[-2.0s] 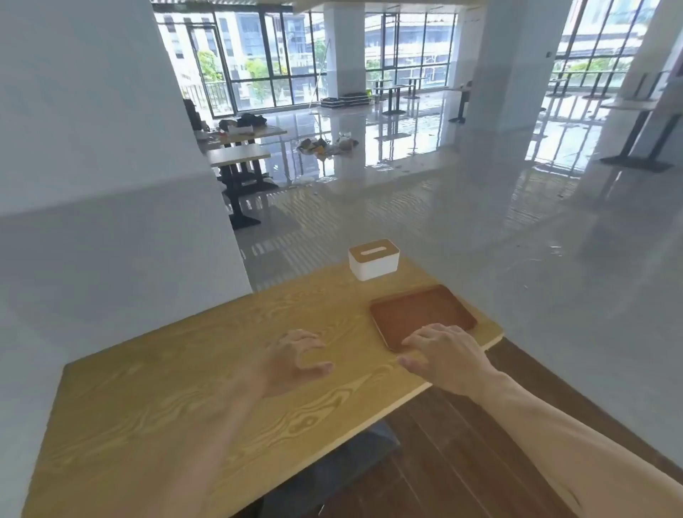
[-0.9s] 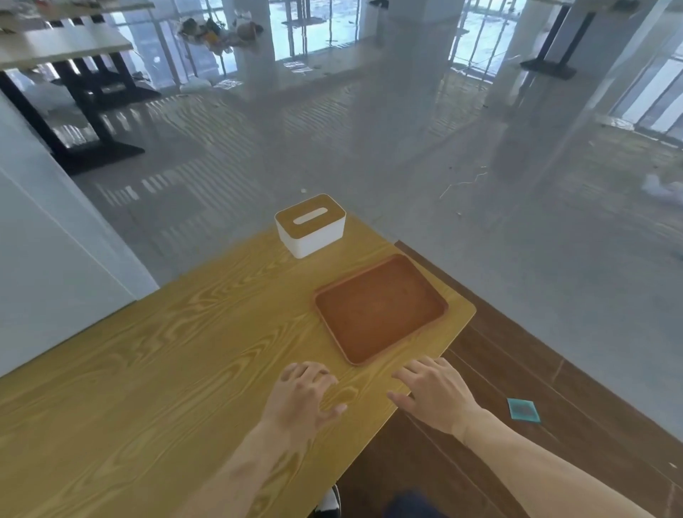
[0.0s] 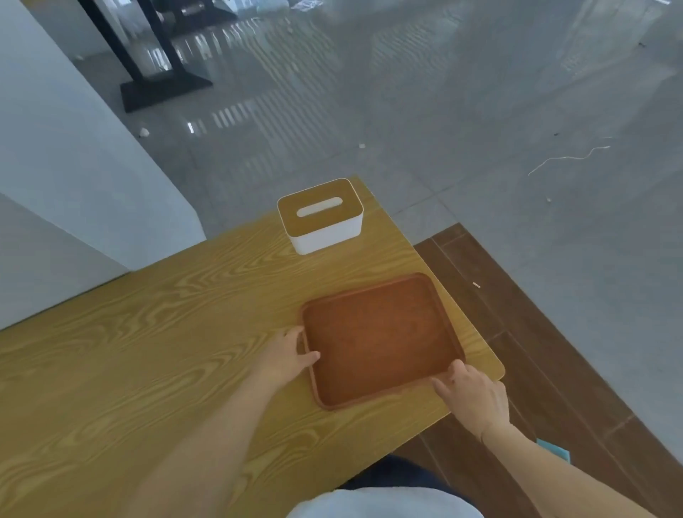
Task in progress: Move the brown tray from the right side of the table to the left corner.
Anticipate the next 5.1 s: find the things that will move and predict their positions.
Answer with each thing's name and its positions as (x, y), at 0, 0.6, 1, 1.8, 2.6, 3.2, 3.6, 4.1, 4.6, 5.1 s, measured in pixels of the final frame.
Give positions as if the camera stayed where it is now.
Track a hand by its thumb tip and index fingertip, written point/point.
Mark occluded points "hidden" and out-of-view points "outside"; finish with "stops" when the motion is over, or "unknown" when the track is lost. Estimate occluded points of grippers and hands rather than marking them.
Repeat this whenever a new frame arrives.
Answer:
brown wooden tray: (382, 340) (383, 337) (363, 326) (209, 347) outside outside (16, 441) (68, 398) (85, 366) (88, 366)
left hand: (319, 352)/(301, 327) (313, 354)/(296, 302) (288, 355)/(275, 303) (121, 439)/(49, 398) outside outside outside outside (9, 395)/(15, 358) (18, 389)/(14, 371)
right hand: (433, 375)/(451, 382) (435, 369)/(465, 346) (424, 361)/(447, 324) (298, 345)/(307, 297) outside/(73, 504) (64, 512)/(82, 437) (103, 447)/(130, 386) (139, 421)/(168, 373) (140, 390)/(170, 356) (141, 389)/(172, 360)

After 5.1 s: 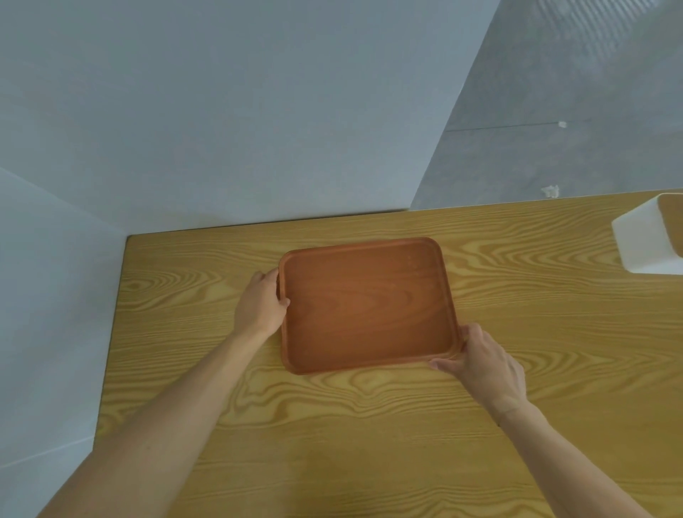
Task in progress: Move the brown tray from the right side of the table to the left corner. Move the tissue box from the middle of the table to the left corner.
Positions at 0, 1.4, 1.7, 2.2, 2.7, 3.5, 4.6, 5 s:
brown wooden tray: (368, 305) (362, 269) stops
left hand: (287, 296)/(280, 273) (315, 334)/(272, 279) (314, 331)/(271, 275) (307, 325)/(271, 274) (395, 357)/(377, 325) outside outside outside
right hand: (429, 358)/(460, 337) (420, 320)/(445, 274) (418, 318)/(443, 273) (422, 315)/(446, 276) (530, 396)/(527, 375) outside outside outside

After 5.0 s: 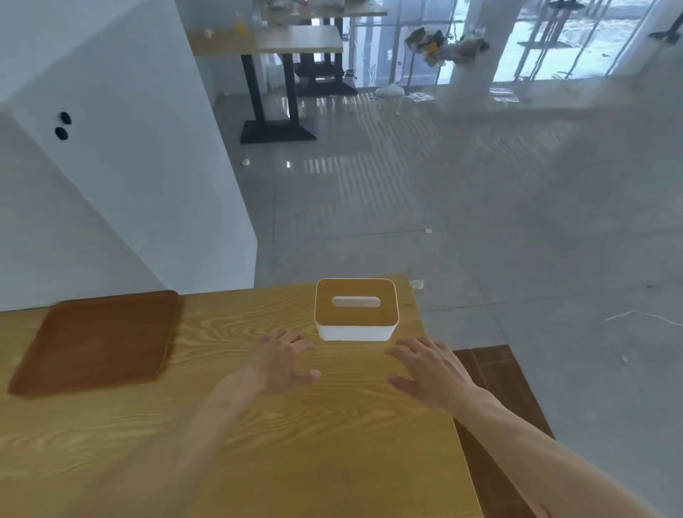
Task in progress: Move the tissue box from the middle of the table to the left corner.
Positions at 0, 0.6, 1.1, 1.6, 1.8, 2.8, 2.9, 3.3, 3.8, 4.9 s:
white tissue box with wooden lid: (356, 309) (355, 310) (354, 314) (357, 323) (354, 330) outside outside outside outside outside
left hand: (320, 370)/(314, 343) (337, 330)/(335, 279) (337, 334)/(339, 276) (338, 352)/(338, 288) (335, 367)/(332, 296) outside outside outside outside outside
right hand: (388, 373)/(387, 344) (379, 329)/(378, 278) (374, 335)/(372, 276) (384, 345)/(372, 283) (385, 357)/(370, 289) outside outside outside outside outside

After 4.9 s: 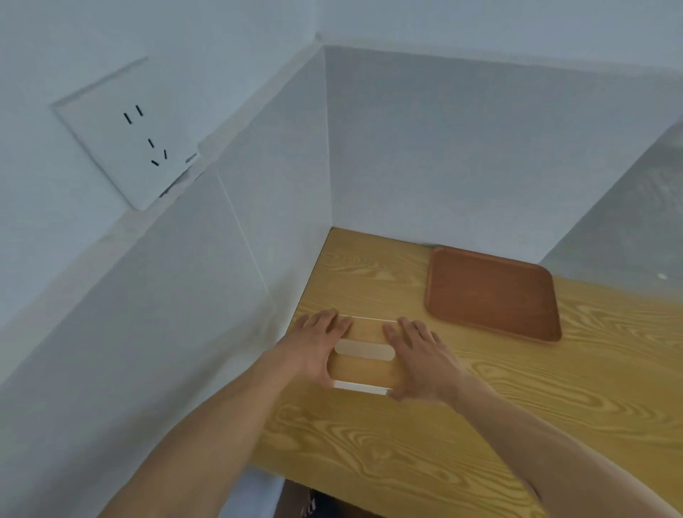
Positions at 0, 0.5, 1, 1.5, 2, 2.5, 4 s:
white tissue box with wooden lid: (364, 355) (353, 320) (349, 303) (349, 298) (348, 297) (350, 265) (354, 227)
left hand: (336, 383)/(348, 314) (322, 341)/(342, 282) (320, 325)/(338, 269) (332, 347)/(335, 298) (327, 361)/(330, 309) (333, 312)/(337, 271) (332, 265)/(343, 233)
right hand: (387, 393)/(388, 321) (371, 353)/(376, 291) (366, 336)/(371, 278) (356, 355)/(367, 309) (358, 365)/(364, 317) (360, 320)/(363, 280) (366, 269)/(363, 240)

